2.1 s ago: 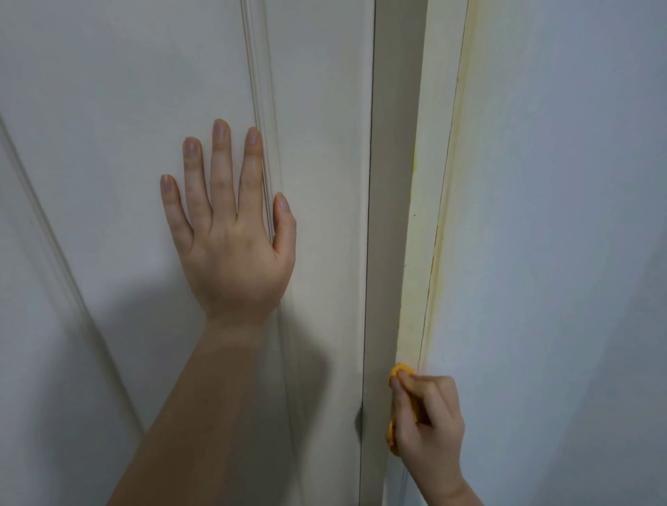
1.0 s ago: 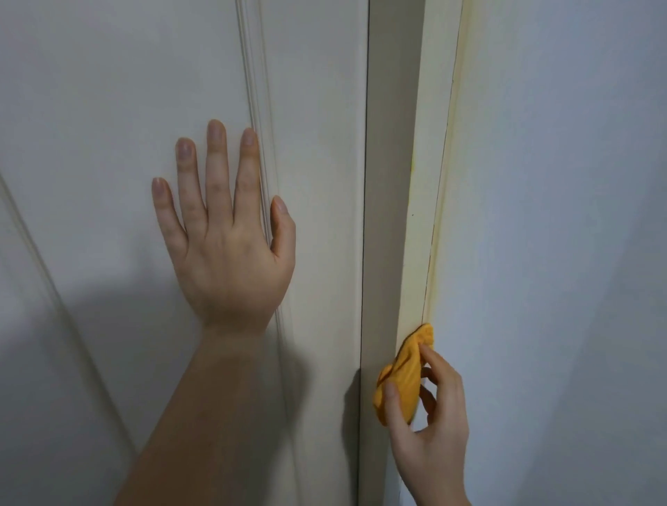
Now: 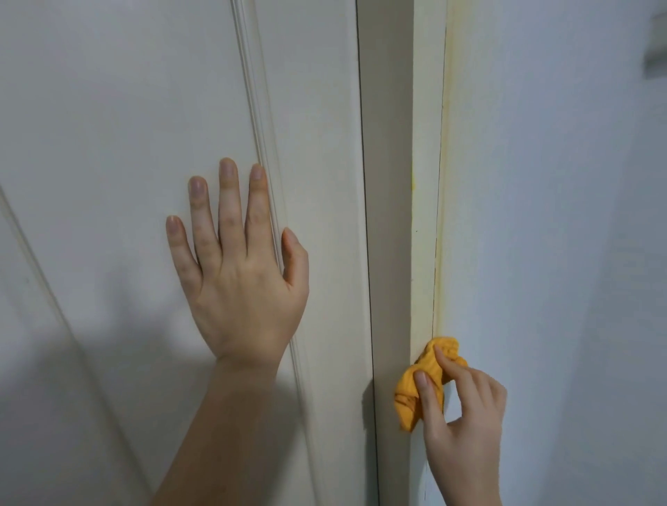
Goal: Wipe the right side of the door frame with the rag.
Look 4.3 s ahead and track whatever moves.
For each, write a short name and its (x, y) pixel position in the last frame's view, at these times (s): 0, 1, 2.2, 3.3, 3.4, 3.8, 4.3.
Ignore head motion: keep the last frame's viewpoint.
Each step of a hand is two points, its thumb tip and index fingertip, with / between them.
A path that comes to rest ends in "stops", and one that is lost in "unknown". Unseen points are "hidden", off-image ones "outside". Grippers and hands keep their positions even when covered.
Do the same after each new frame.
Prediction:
orange rag: (427, 378) (411, 386) (404, 251) outside outside outside outside
left hand: (277, 230)/(244, 171) (278, 231)/(245, 170) (236, 140)/(190, 53) outside outside outside outside
right hand: (418, 384)/(431, 356) (396, 396)/(423, 371) (399, 246)/(412, 233) outside outside outside outside

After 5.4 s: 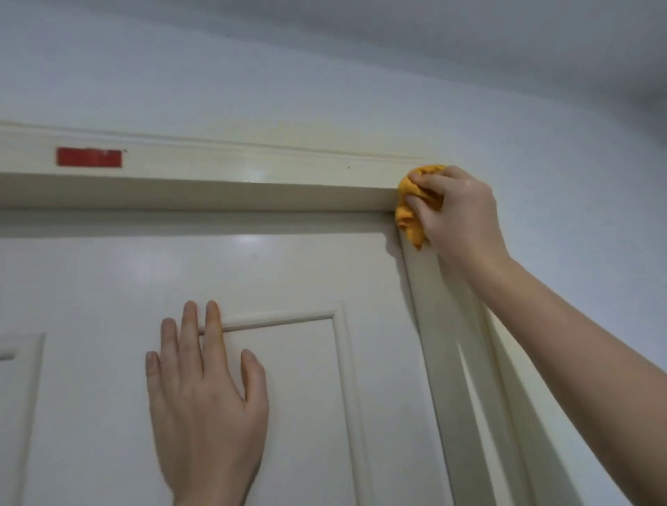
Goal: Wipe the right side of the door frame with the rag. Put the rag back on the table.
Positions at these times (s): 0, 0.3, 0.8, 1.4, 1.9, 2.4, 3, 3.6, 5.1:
orange rag: (416, 203) (428, 243) (480, 438) outside outside hidden hidden hidden hidden
left hand: (239, 356)/(204, 309) (291, 374)/(254, 325) (333, 422)/(304, 370) (349, 490)/(330, 441) outside outside unknown
right hand: (411, 196)/(411, 181) (427, 231)/(426, 224) (477, 441)/(481, 412) outside outside unknown

